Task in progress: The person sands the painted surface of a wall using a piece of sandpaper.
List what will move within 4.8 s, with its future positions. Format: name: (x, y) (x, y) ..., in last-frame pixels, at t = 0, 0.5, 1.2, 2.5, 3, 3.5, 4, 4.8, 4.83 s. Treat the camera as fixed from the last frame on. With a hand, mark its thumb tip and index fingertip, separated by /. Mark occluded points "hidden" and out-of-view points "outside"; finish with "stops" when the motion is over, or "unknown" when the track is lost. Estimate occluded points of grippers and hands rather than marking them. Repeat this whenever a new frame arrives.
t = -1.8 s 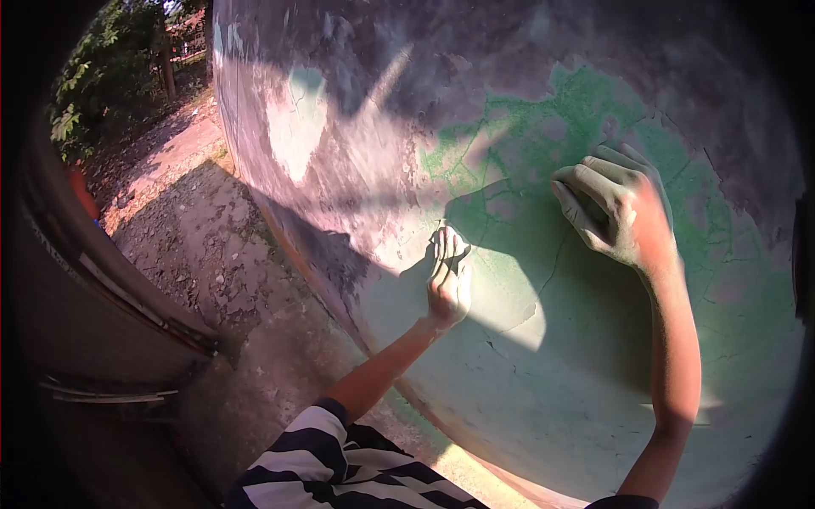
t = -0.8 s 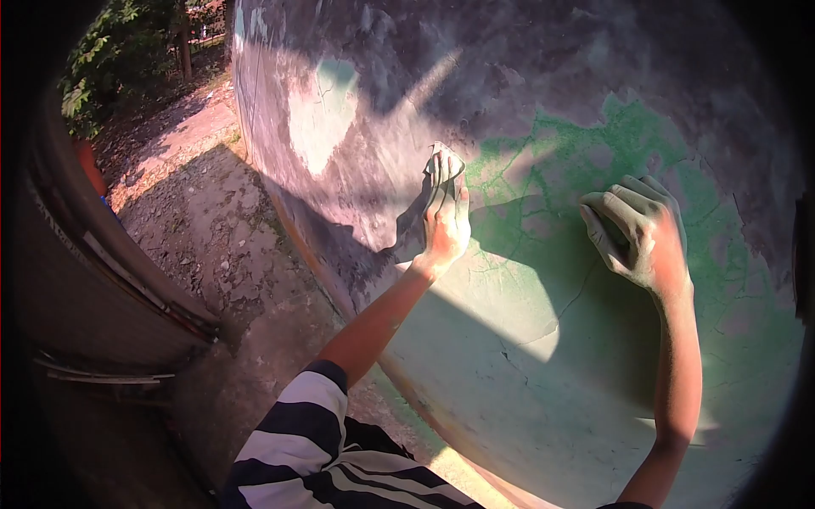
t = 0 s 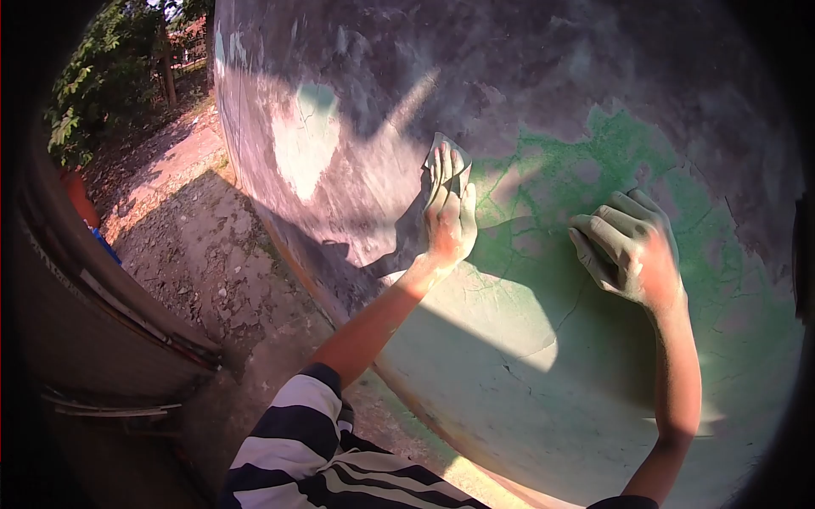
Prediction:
piece of sandpaper: (447, 160) (466, 218) (524, 216) (534, 258) (520, 269) (572, 225) (549, 230) (592, 197) (589, 197)
left hand: (466, 192)/(458, 157) (483, 253)/(474, 220) (510, 245)/(529, 226) (481, 79)/(514, 106) (471, 208)/(487, 197) (478, 65)/(499, 80) (531, 40)/(521, 47) (518, 117)/(500, 101) (517, 119)/(503, 105)
right hand: (584, 231)/(589, 233) (584, 233)/(585, 231) (538, 239)/(520, 196) (505, 246)/(530, 227) (483, 251)/(508, 236) (526, 213)/(560, 197) (506, 220)/(536, 201) (508, 193)/(535, 173) (492, 197)/(517, 178)

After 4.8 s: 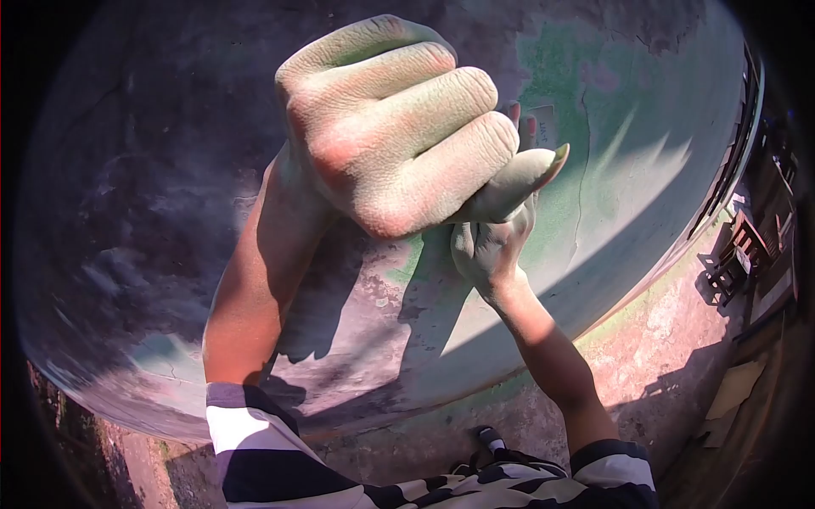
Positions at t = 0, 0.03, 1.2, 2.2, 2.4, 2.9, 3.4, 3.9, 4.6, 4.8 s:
piece of sandpaper: (535, 130) (532, 133) (442, 246) (546, 101) (462, 226) (492, 166) (586, 33) (613, 35) (567, 64) (642, 10)
left hand: (521, 134)/(456, 129) (517, 137)/(460, 131) (504, 146)/(480, 128) (493, 63)/(520, 53) (479, 66)/(506, 57) (465, 101)/(516, 62) (454, 87)/(525, 66) (516, 107)/(540, 68) (528, 111)/(535, 46) (494, 65)/outside
right hand: (450, 210)/(450, 163) (438, 230)/(438, 187) (433, 252)/(426, 214) (483, 144)/(508, 77) (422, 256)/(418, 218) (457, 211)/(443, 166) (565, 62)/(578, 9) (576, 64)/(585, 19) (559, 87)/(565, 29) (620, 18)/outside

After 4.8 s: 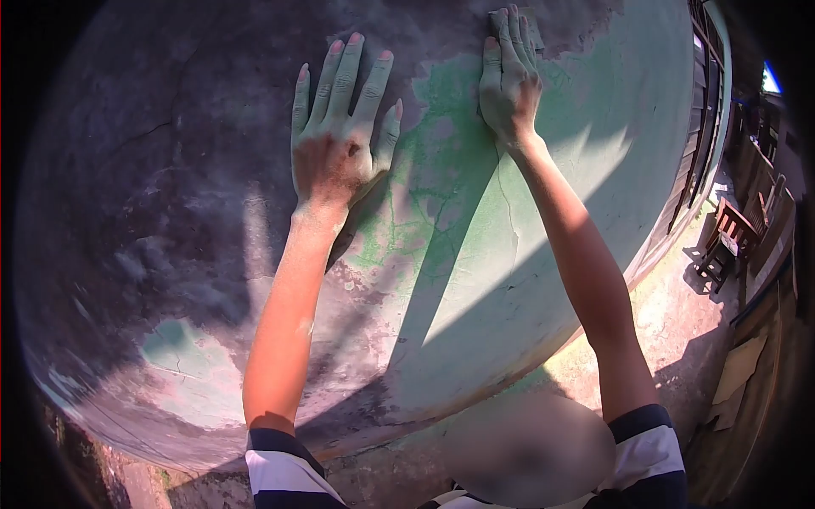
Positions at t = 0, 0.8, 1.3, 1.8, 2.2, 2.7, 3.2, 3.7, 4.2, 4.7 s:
piece of sandpaper: (513, 28) (484, 77) (450, 148) (457, 126) (458, 150) (457, 138) (454, 99) (454, 60) (460, 98) (471, 143)
left hand: (392, 104)/(391, 53) (386, 98)/(383, 54) (467, 199)/(461, 146) (459, 166)/(453, 130) (468, 187)/(467, 152) (471, 172)/(462, 144) (471, 135)/(459, 97) (467, 120)/(466, 119) (477, 145)/(473, 131) (487, 174)/(473, 140)
right hand: (493, 42)/(499, 13) (479, 95)/(472, 56) (455, 174)/(434, 157) (449, 49)/(459, 76) outside/(405, 21) outside/(408, 11) outside outside outside outside

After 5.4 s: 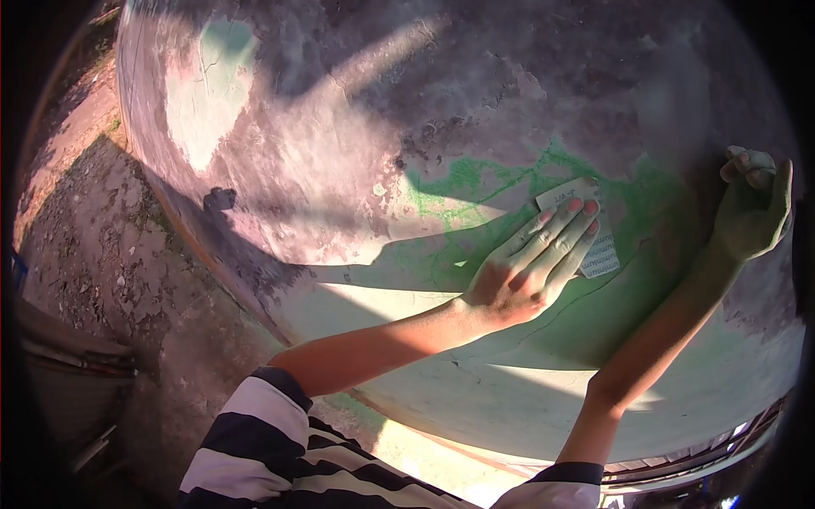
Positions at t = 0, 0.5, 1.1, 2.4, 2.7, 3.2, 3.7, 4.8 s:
piece of sandpaper: (578, 227) (504, 261) (529, 133) (449, 169) (443, 238) (465, 260) (457, 283) (461, 271)
left hand: (562, 264)/(588, 226) (491, 284)/(508, 260) (524, 186)/(544, 129) (454, 218)/(456, 178) (435, 259)/(445, 233) (464, 295)/(472, 261) (447, 305)/(462, 283) (413, 265)/(422, 268)
right hand: (776, 195)/(777, 152) (754, 158)/(728, 135) (588, 124)/(587, 80) (605, 114)/(596, 86) (605, 117)/(595, 88) (608, 116)/(596, 89) (610, 117)/(600, 92) (398, 287)/(426, 267)

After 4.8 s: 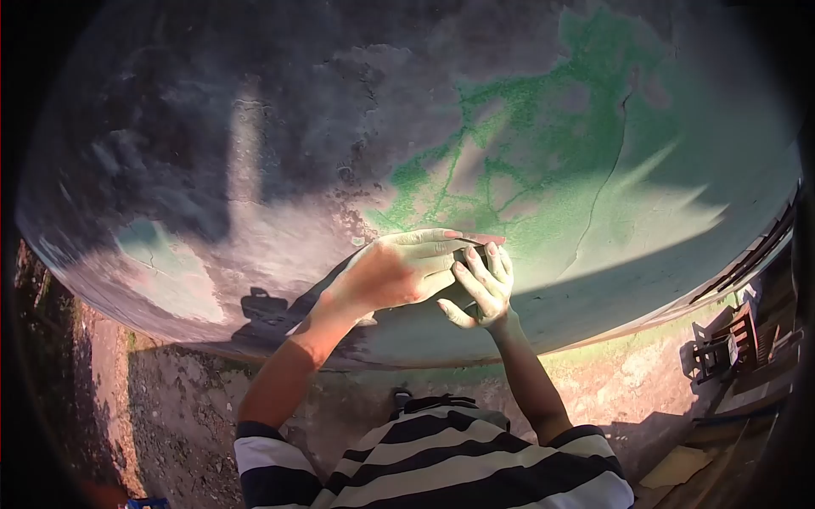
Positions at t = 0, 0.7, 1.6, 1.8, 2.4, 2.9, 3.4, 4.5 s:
piece of sandpaper: (478, 242) (516, 216) (502, 232) (506, 217) (551, 195) (468, 226) (470, 227) (451, 201)
left hand: (435, 273)/(443, 269) (487, 115)/(541, 99) (425, 214)/(429, 180) (425, 208)/(432, 174) (462, 114)/(463, 75) (461, 127)/(476, 70) (407, 185)/(395, 122) (364, 235)/(340, 194)
right hand: (439, 293)/(447, 262) (480, 237)/(509, 203) (471, 253)/(500, 222) (476, 234)/(499, 205) (510, 223)/(546, 185) (440, 249)/(459, 210) (445, 249)/(466, 214) (432, 234)/(439, 187)

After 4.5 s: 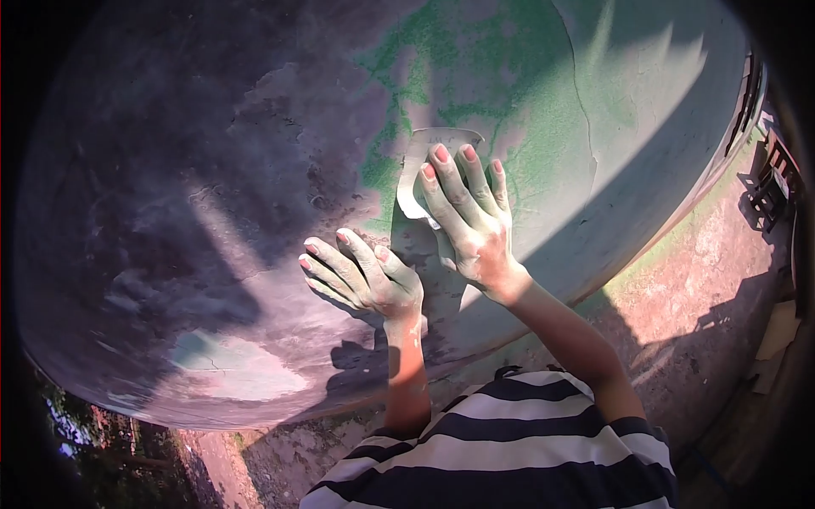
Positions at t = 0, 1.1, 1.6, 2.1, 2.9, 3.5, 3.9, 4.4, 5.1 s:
piece of sandpaper: (438, 172) (396, 114) (376, 163) (411, 187) (395, 138) (424, 245) (410, 195) (420, 185) (397, 184)
left hand: (377, 247)/(333, 223) (368, 257)/(335, 234) (368, 260)/(344, 242) (374, 273)/(327, 256) (375, 276)/(323, 263) (374, 278)/(322, 267) (357, 281)/(311, 268) (348, 281)/(314, 263) (344, 283)/(303, 270)
right hand: (440, 213)/(418, 165) (412, 173)/(380, 116) (382, 220)/(349, 174) (408, 233)/(388, 185) (390, 185)/(370, 130) (409, 271)/(405, 239) (397, 239)/(387, 195) (405, 232)/(397, 188) (390, 227)/(370, 189)

